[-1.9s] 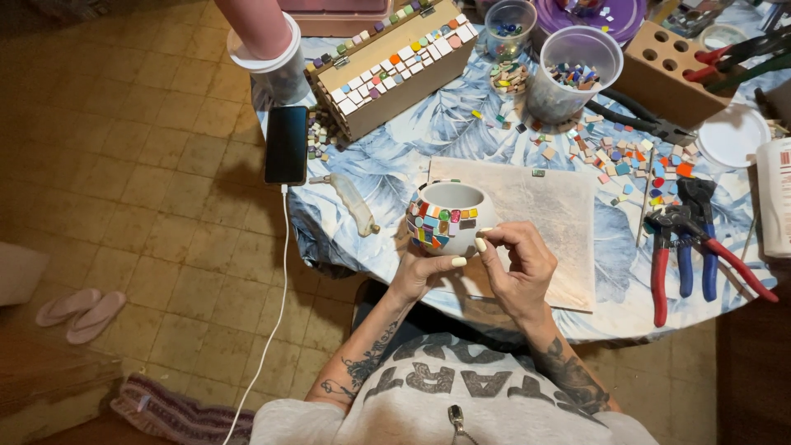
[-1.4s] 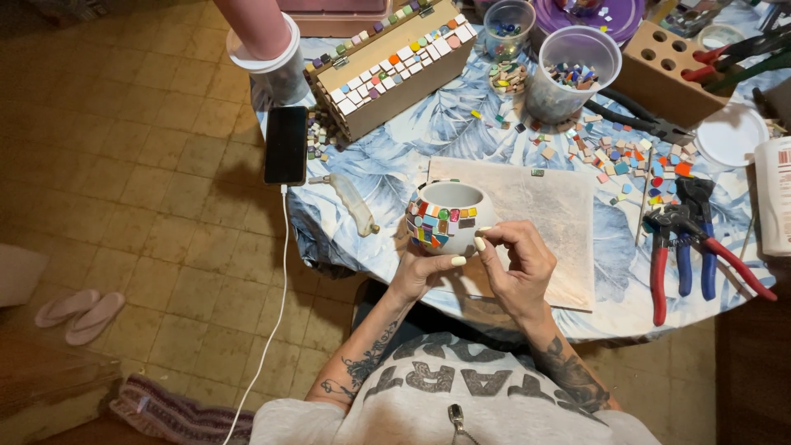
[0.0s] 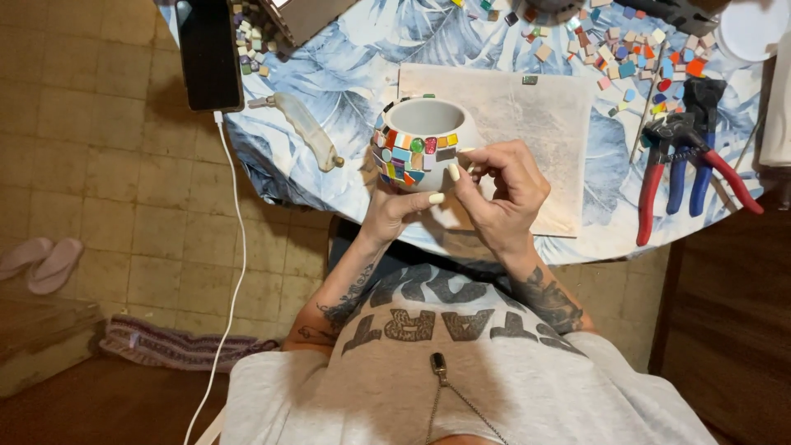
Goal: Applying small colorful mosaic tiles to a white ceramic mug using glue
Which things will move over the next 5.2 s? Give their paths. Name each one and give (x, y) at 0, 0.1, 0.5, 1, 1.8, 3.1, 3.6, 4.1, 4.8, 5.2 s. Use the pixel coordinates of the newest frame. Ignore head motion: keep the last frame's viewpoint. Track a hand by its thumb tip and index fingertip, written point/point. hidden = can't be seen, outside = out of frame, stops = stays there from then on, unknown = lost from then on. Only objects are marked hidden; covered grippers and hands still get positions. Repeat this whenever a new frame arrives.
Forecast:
right hand: (453, 164)/(471, 155) (453, 163)/(470, 154) (454, 162)/(472, 153) (455, 160)/(471, 152) (453, 159)/(471, 152) (472, 172)/(485, 164) (464, 164)/(474, 154) (462, 160)/(474, 152) stops

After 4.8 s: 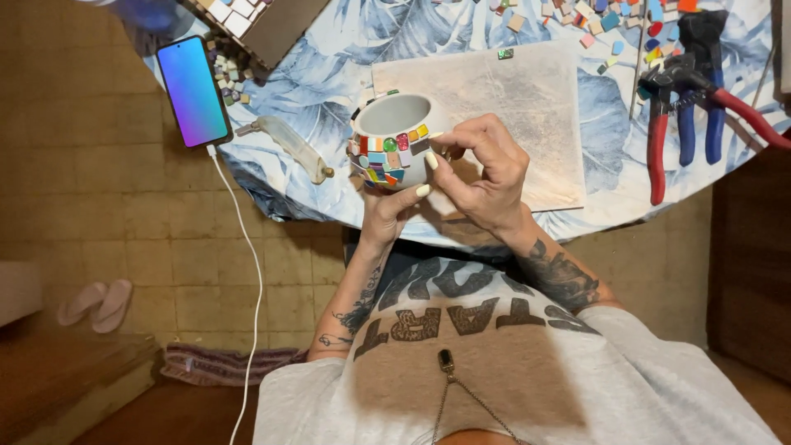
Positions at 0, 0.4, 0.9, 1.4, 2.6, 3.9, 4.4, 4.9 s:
white ceramic mug with mosaic tiles: (395, 141) (396, 141) (399, 140) (393, 138) outside (447, 7) (457, 1) (459, 3)
dark brown rectangular mosaic tile: (419, 146) (419, 147) (420, 146) (406, 141) outside (477, 10) (487, 14) (487, 18)
left hand: (433, 189)/(412, 149) (434, 188)/(413, 149) (432, 186)/(411, 146) (422, 186)/(404, 150) (443, 55)/outside (476, 67)/(463, 18) (482, 63)/(469, 29) (486, 66)/(473, 28)
right hand: (430, 152)/(439, 140) (429, 152)/(438, 139) (427, 151)/(439, 138) (434, 168)/(454, 148) (476, 35)/outside (475, 33)/(509, 9) (482, 28)/(512, 12) (486, 29)/(513, 15)

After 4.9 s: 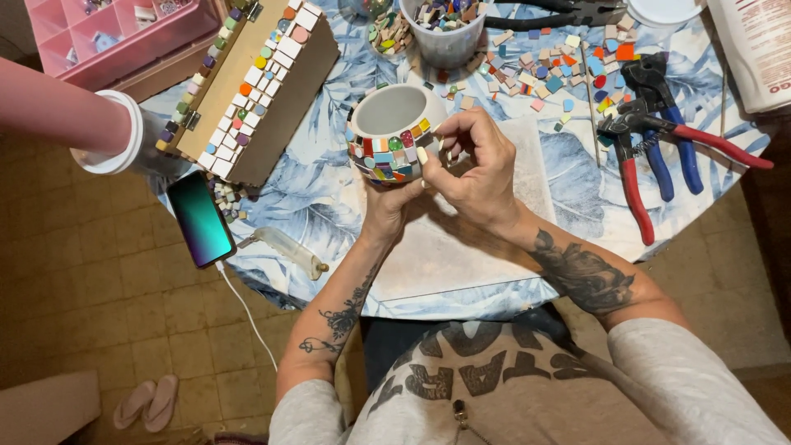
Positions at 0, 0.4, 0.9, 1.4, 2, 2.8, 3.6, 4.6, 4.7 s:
left hand: (432, 178)/(414, 148) (433, 177)/(412, 142) (434, 180)/(411, 140) (435, 179)/(411, 138) (434, 180)/(412, 139) (434, 177)/(410, 137) (432, 181)/(405, 140) stops
right hand: (424, 149)/(444, 134) (422, 149)/(445, 135) (425, 149)/(446, 132) (427, 147)/(448, 133) (427, 147)/(448, 134) (425, 151)/(437, 132) (421, 152)/(425, 137) (424, 151)/(425, 144) (426, 152)/(425, 145)

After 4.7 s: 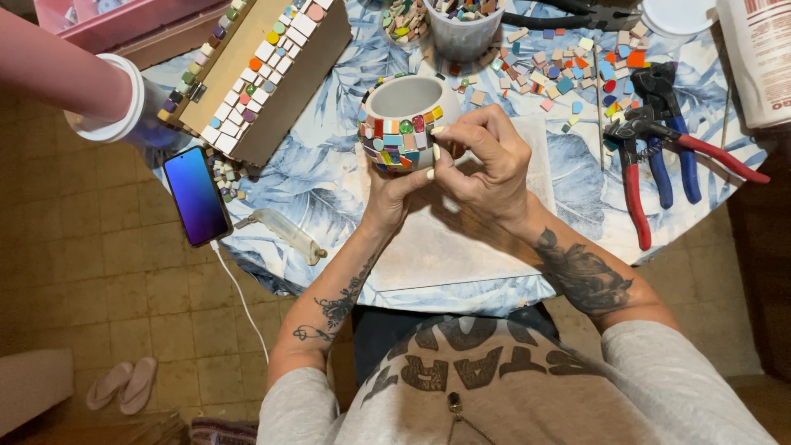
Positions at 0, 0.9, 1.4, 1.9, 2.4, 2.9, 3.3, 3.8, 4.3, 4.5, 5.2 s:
white ceramic mug with mosaic tiles: (409, 122) (411, 127) (411, 129) (400, 130) (394, 128) (392, 133) (395, 134) (402, 135) (384, 125) (358, 124) (365, 126)
dark brown rectangular mosaic tile: (431, 136) (426, 144) (426, 145) (414, 128) (405, 121) (414, 134) (417, 145) (420, 145) (404, 133) (387, 127) (371, 126)
left hand: (444, 171)/(418, 122) (437, 178)/(415, 131) (439, 179)/(415, 128) (424, 166)/(407, 126) (417, 165)/(405, 134) (425, 173)/(401, 128) (426, 179)/(404, 134) (429, 182)/(413, 135) (408, 175)/(385, 119) (394, 167)/(363, 122) (388, 167)/(370, 127)
right hand: (441, 140)/(441, 133) (428, 150)/(440, 134) (430, 151)/(443, 137) (475, 119)/(482, 105) (445, 143)/(441, 129) (431, 163)/(422, 147) (438, 156)/(430, 144) (461, 155)/(454, 133) (505, 107)/(496, 92) (497, 102)/(487, 97) (492, 101)/(479, 97)

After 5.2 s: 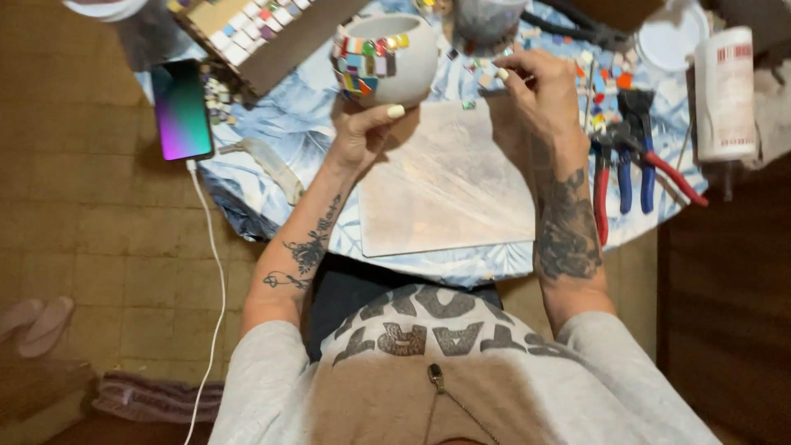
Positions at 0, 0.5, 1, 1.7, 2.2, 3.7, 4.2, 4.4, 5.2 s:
dark brown rectangular mosaic tile: (391, 64) (397, 67) (396, 70) (395, 66) (417, 71) (399, 73) (388, 75) stops
right hand: (506, 69)/(495, 63) (470, 99)/(471, 95) (477, 102)/(476, 93) (531, 57)/(539, 50) (525, 57)/(527, 57) (521, 60)/(519, 59) (594, 19)/(599, 15) (674, 62)/(712, 47) unknown

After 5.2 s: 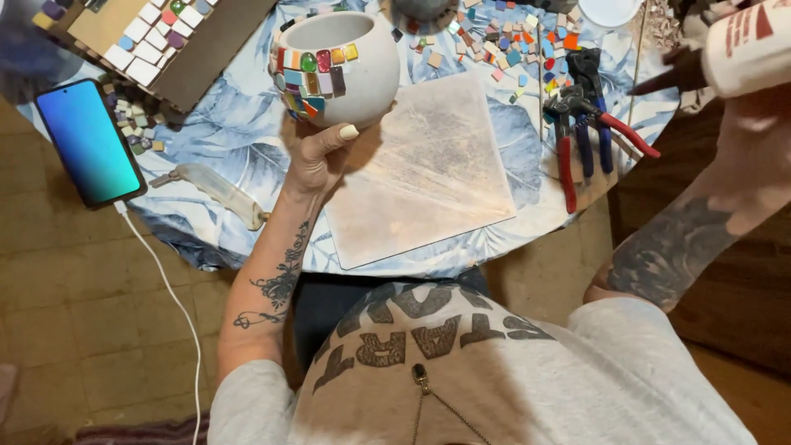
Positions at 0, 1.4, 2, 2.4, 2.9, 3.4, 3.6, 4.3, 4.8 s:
white ceramic mug with mosaic tiles: (336, 70) (352, 84) (350, 84) (349, 86) (353, 85) (363, 80) (371, 85) (286, 47) (274, 46)
white glue bottle with brown nozzle: hidden (534, 59) (543, 60) (540, 66) (545, 65) (519, 22) (508, 35) (682, 58) (676, 40)
dark brown rectangular mosaic tile: (339, 82) (367, 88) (365, 88) (366, 90) (368, 89) (375, 88) (379, 88) (278, 59) (267, 56)
left hand: (352, 127)/(327, 66) (363, 138)/(369, 93) (361, 137)/(363, 89) (361, 139)/(364, 91) (362, 137)/(366, 91) (374, 136)/(372, 87) (377, 137)/(364, 87) (315, 106)/(280, 47) (306, 101)/(267, 44)

